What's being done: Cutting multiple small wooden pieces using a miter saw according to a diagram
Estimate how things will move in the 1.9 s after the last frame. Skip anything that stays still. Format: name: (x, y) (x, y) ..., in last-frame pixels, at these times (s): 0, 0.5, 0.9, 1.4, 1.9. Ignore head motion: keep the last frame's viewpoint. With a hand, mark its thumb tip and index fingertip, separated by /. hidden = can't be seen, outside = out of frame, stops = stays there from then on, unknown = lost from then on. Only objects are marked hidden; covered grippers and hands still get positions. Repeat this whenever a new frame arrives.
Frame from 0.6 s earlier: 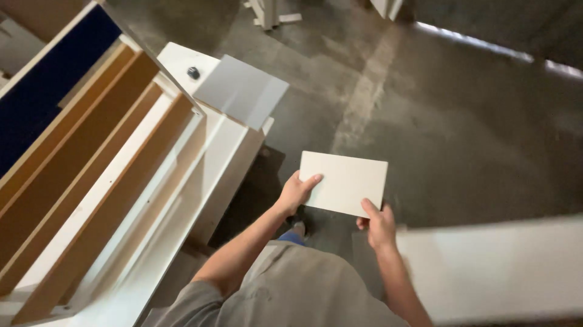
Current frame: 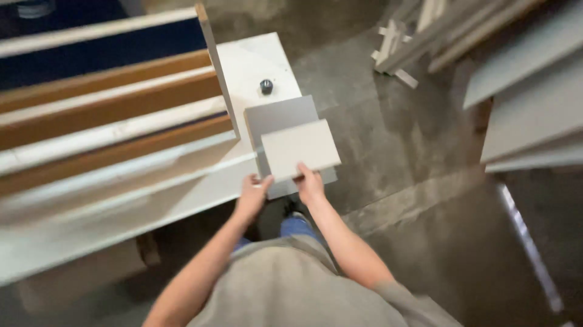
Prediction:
small cream rectangular wooden panel: (301, 150) (289, 122) (267, 128) hidden hidden
left hand: (271, 179)/(256, 180) (234, 244)/(237, 248) (193, 283)/(199, 280) outside outside
right hand: (296, 161)/(302, 163) (287, 131)/(287, 130) (288, 140)/(290, 137) outside outside

